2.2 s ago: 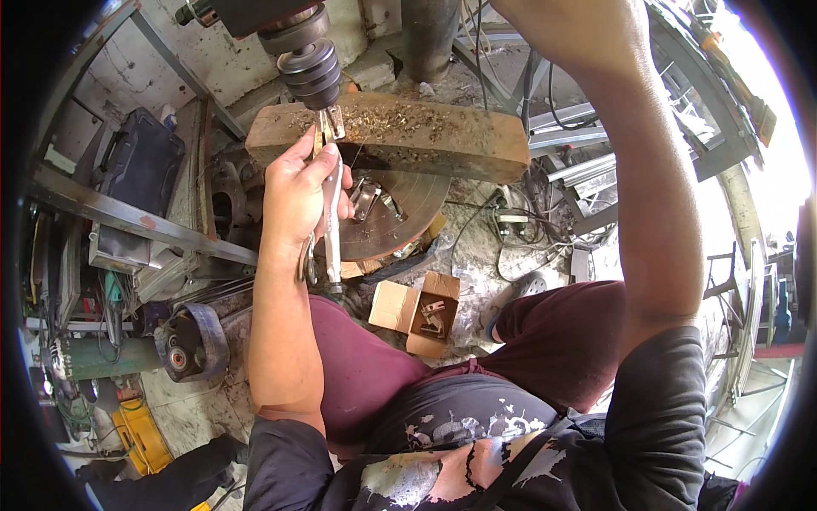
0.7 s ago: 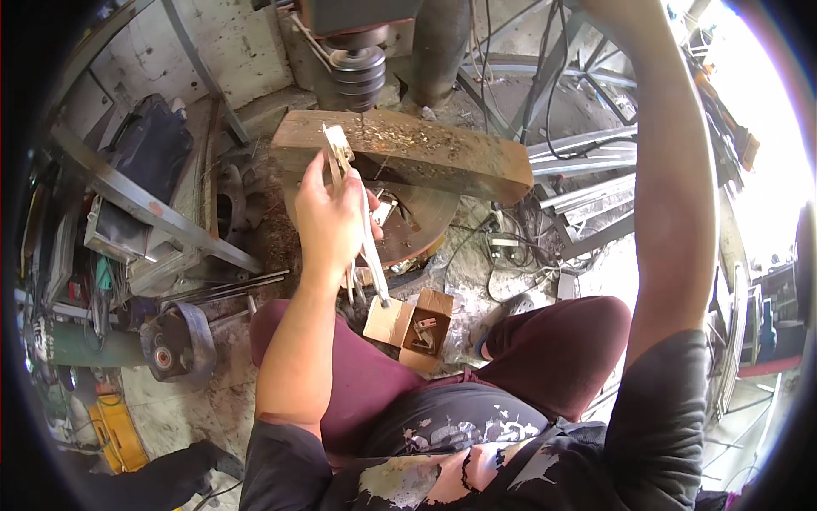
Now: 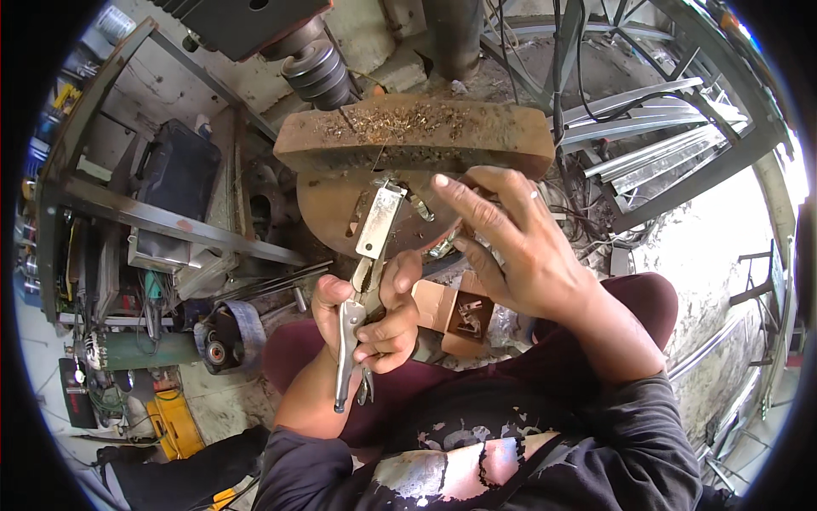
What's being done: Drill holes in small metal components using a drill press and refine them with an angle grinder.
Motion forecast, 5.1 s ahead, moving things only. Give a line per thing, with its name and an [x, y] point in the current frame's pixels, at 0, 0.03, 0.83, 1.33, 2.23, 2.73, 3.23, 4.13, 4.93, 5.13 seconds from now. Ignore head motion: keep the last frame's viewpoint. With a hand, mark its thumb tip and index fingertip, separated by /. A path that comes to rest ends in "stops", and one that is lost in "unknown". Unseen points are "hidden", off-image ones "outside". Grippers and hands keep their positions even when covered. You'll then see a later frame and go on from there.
locking pliers: [357, 307] [360, 305] [444, 257] [494, 261] [475, 338] [472, 337] [474, 343] [480, 341] stops
small metal latch plate: [379, 221] [382, 219] [444, 192] [495, 163] [469, 309] stops
left hand: [346, 283]/[399, 283] [349, 282]/[402, 283] [472, 259]/[450, 237] [501, 291]/[480, 254] [480, 353]/[486, 355] [475, 346]/[480, 351] [479, 348]/[477, 356] [488, 343]/[491, 350] [489, 355]/[481, 362] [490, 354]/[481, 362]
right hand: [473, 239]/[446, 178] [476, 241]/[442, 181] [478, 283]/[470, 272] [483, 322]/[478, 308] [471, 334]/[468, 360] [463, 343]/[456, 359] [471, 332]/[466, 343] [472, 316]/[477, 337] [472, 330]/[476, 352] [476, 328]/[478, 353]

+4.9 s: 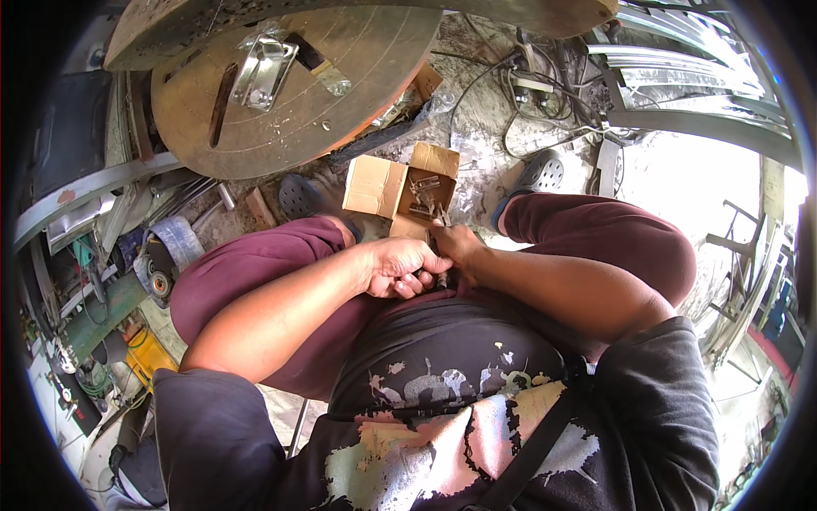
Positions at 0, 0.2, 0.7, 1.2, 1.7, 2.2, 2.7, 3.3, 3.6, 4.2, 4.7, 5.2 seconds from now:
locking pliers: [442, 238] [440, 239] [436, 245] [454, 193] [458, 166] [536, 114] [601, 99] [662, 136] [638, 155] [412, 297] [408, 307] [448, 249]
small metal latch plate: [263, 72] [263, 72] [263, 72] [263, 72] [275, 65] [338, 110] [345, 130] [329, 169] [293, 168] [309, 242] [320, 260] [373, 136]
left hand: [450, 260]/[439, 270] [451, 260]/[439, 270] [453, 273]/[421, 274] [415, 213]/[388, 185] [263, 78]/[248, 73] [281, 116]/[308, 115] [352, 175]/[324, 112] [266, 168]/[342, 113] [246, 133]/[335, 84] [242, 109]/[331, 196] [267, 107]/[360, 231] [349, 190]/[373, 115]
right hand: [427, 221]/[433, 244] [433, 219]/[435, 247] [431, 220]/[432, 242] [439, 196]/[422, 188] [455, 170]/[451, 158] [524, 127]/[528, 101] [579, 117]/[605, 71] [613, 147]/[659, 85] [588, 188]/[620, 89] [456, 350]/[408, 321] [439, 354]/[412, 333] [456, 311]/[404, 264]

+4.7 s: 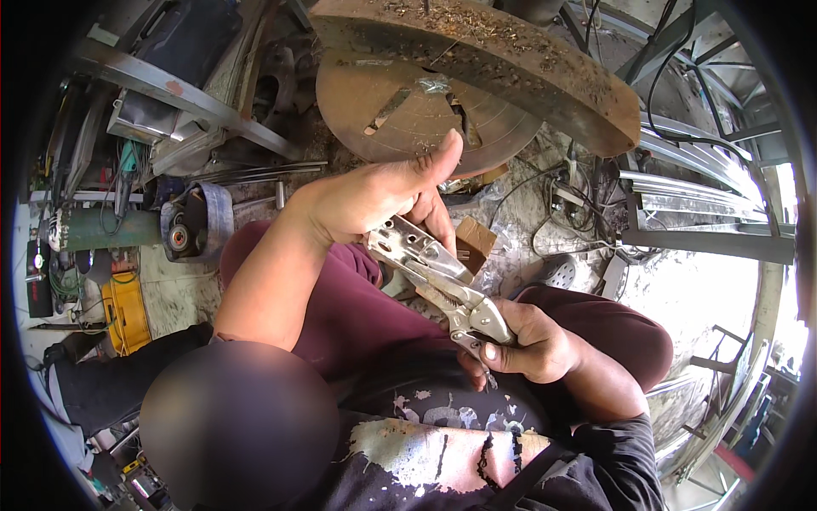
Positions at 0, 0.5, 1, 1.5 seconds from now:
locking pliers: [465, 310] [517, 264] [476, 269] [483, 257]
small metal latch plate: [415, 250] [499, 178] [468, 181] [490, 178]
left hand: [446, 129]/[447, 244] [484, 199]/[503, 166] [459, 196]/[470, 178] [460, 176]/[478, 168]
right hand: [481, 351]/[457, 336] [515, 304]/[479, 272] [460, 307]/[457, 330] [450, 309]/[455, 322]

